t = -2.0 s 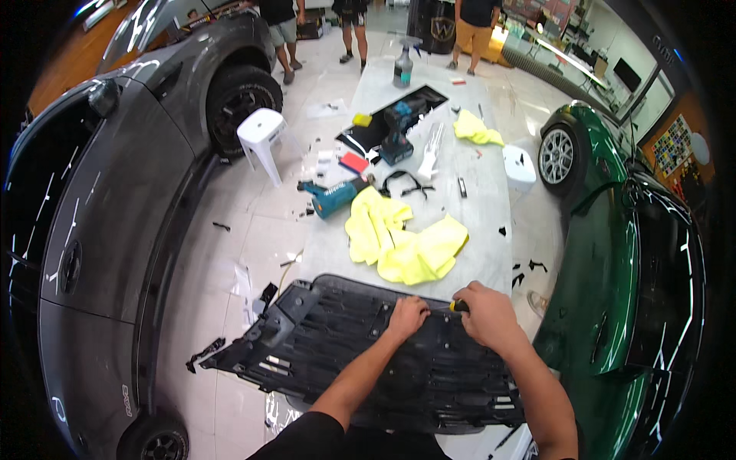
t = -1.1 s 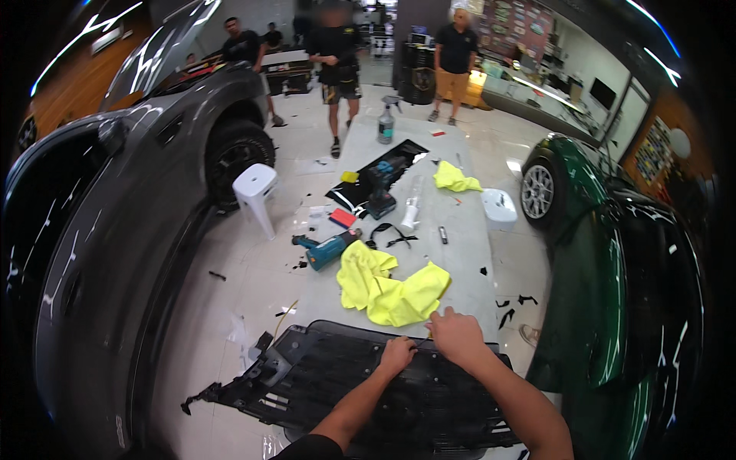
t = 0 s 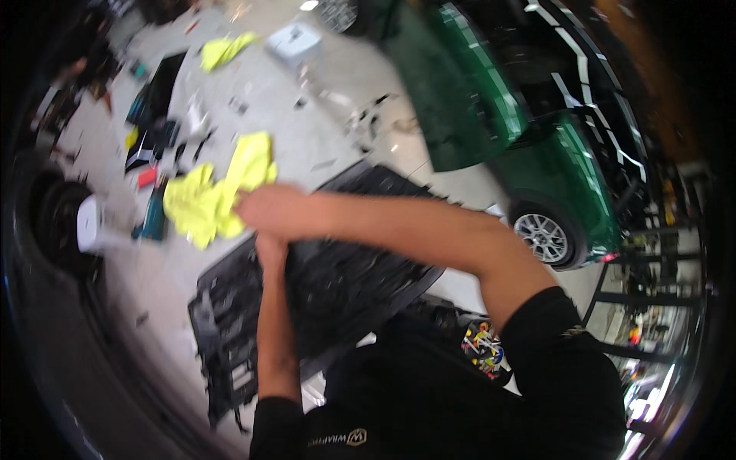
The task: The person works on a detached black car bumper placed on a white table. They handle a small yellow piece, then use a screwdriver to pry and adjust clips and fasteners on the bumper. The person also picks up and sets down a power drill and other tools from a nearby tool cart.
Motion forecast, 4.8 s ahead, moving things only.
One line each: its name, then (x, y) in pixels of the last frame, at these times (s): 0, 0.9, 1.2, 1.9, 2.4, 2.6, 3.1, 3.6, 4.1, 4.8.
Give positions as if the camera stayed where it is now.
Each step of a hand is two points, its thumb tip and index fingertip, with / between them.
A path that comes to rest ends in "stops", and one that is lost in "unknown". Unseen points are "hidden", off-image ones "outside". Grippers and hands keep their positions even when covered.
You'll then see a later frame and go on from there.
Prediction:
yellow and black screwdriver: hidden hidden hidden (472, 239) (484, 343) (485, 340) (458, 300) (395, 300) (391, 274) (281, 381)
left hand: (284, 224)/(276, 216) (286, 231)/(281, 225) (285, 233)/(279, 223) (411, 320)/(410, 317) (395, 283)/(387, 282) (393, 281)/(388, 280) (377, 345)/(377, 341) (302, 328)/(298, 321) (317, 332)/(310, 329) (242, 415)/(237, 411)
right hand: (255, 220)/(248, 212) (282, 217)/(272, 210) (279, 215)/(267, 208) (502, 265)/(496, 256) (501, 374)/(497, 363) (505, 372)/(501, 360) (498, 326)/(487, 317) (455, 280)/(446, 271) (442, 241)/(430, 232) (296, 382)/(293, 360)

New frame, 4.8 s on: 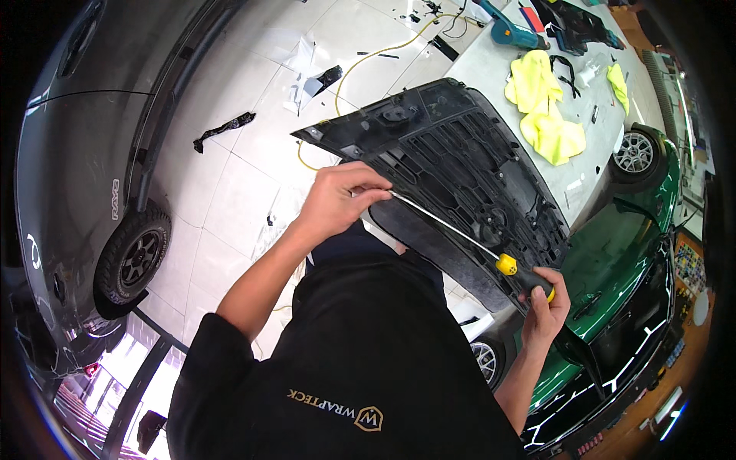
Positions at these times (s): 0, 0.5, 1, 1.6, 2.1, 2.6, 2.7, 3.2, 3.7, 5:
yellow and black screwdriver: (483, 248) (480, 215) (476, 227) (473, 248) (488, 256) (498, 256) (497, 255) (493, 263) (492, 260) (499, 259)
black plastic car grille: (474, 190) (474, 190) (472, 187) (460, 202) (456, 197) (467, 205) (467, 198) (458, 199) stops
left hand: (387, 195)/(387, 185) (297, 121)/(298, 113) (311, 126)/(306, 120) (306, 128)/(297, 125) (289, 131)/(276, 133) (297, 131)/(282, 136) (296, 128)/(283, 135) (305, 136)/(298, 134) (297, 139)/(290, 135) (299, 132)/(288, 130)
right hand: (538, 287)/(537, 270) (544, 253)/(542, 234) (525, 271)/(522, 255) (520, 275)/(514, 262) (526, 284)/(519, 274) (531, 286)/(527, 273) (532, 287)/(527, 276) (529, 291)/(526, 280) (532, 285)/(526, 275) (541, 282)/(533, 272)

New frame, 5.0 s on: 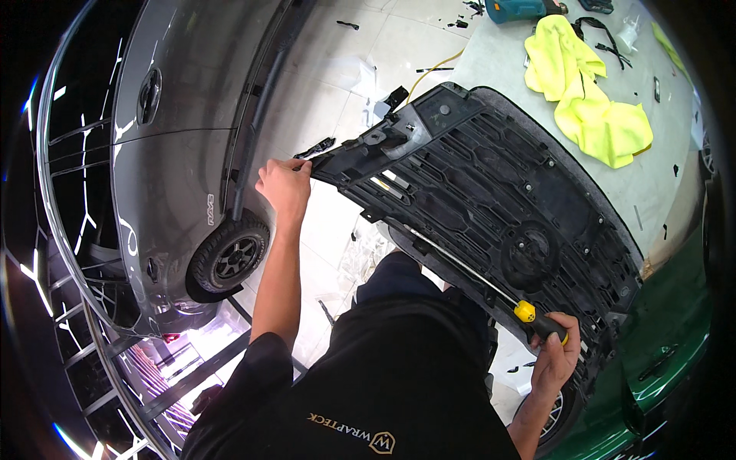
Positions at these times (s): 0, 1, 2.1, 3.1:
yellow and black screwdriver: (504, 296) (505, 301) (507, 305) (506, 311)
black plastic car grille: (506, 224) (509, 223) (505, 222) (532, 226)
right hand: (554, 335)/(552, 319) (553, 344)/(552, 327) (551, 351)/(554, 333) (548, 367)/(555, 347)

